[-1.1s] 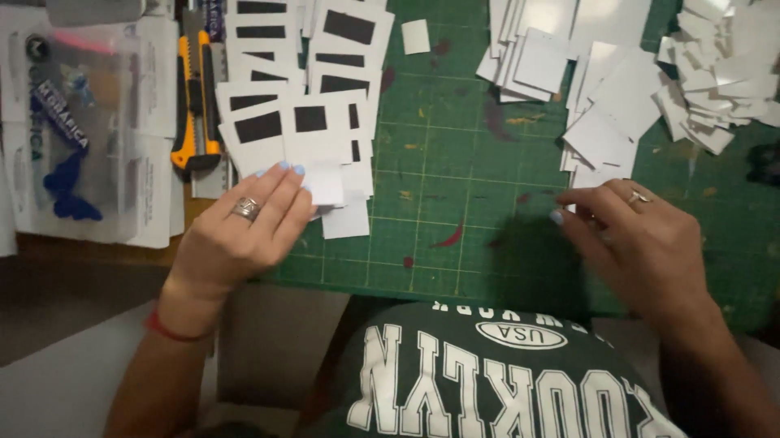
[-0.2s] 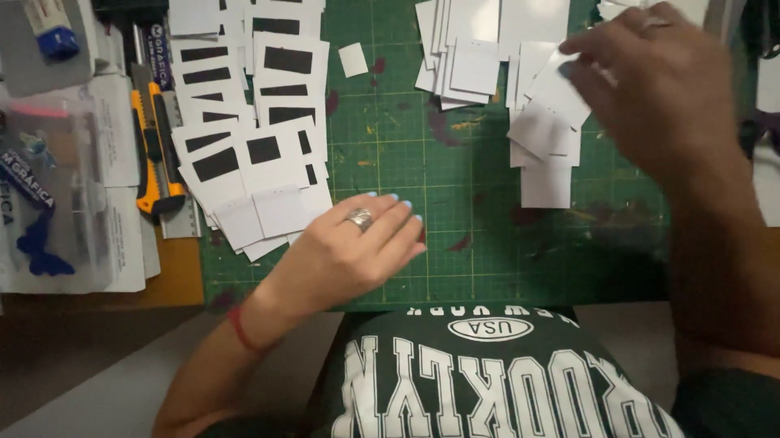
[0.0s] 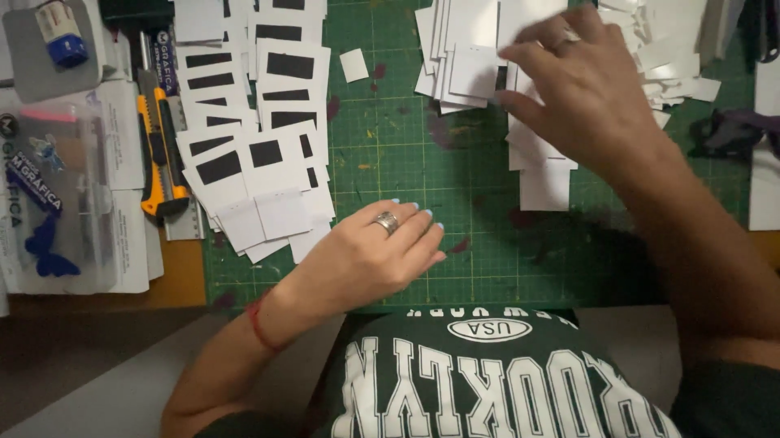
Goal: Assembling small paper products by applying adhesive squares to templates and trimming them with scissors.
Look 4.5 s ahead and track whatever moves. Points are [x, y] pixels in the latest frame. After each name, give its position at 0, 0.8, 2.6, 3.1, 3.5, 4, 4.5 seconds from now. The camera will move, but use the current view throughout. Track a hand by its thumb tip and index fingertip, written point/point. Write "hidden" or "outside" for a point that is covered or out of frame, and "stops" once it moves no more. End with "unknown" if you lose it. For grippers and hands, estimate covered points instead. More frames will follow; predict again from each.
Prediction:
white paper template with small notepad: [472, 49] [454, 73] [456, 161] [450, 192] stops
red-handled scissors: hidden hidden hidden hidden hidden [478, 151] [421, 189]
left hand: [447, 245]/[421, 239] [449, 251]/[424, 242] [434, 146]/[437, 122] [430, 207]/[426, 159] [437, 256]/[436, 213] [431, 239]/[423, 208] [437, 215]/[425, 208]
right hand: [503, 97]/[507, 44] [464, 132]/[467, 76] unknown

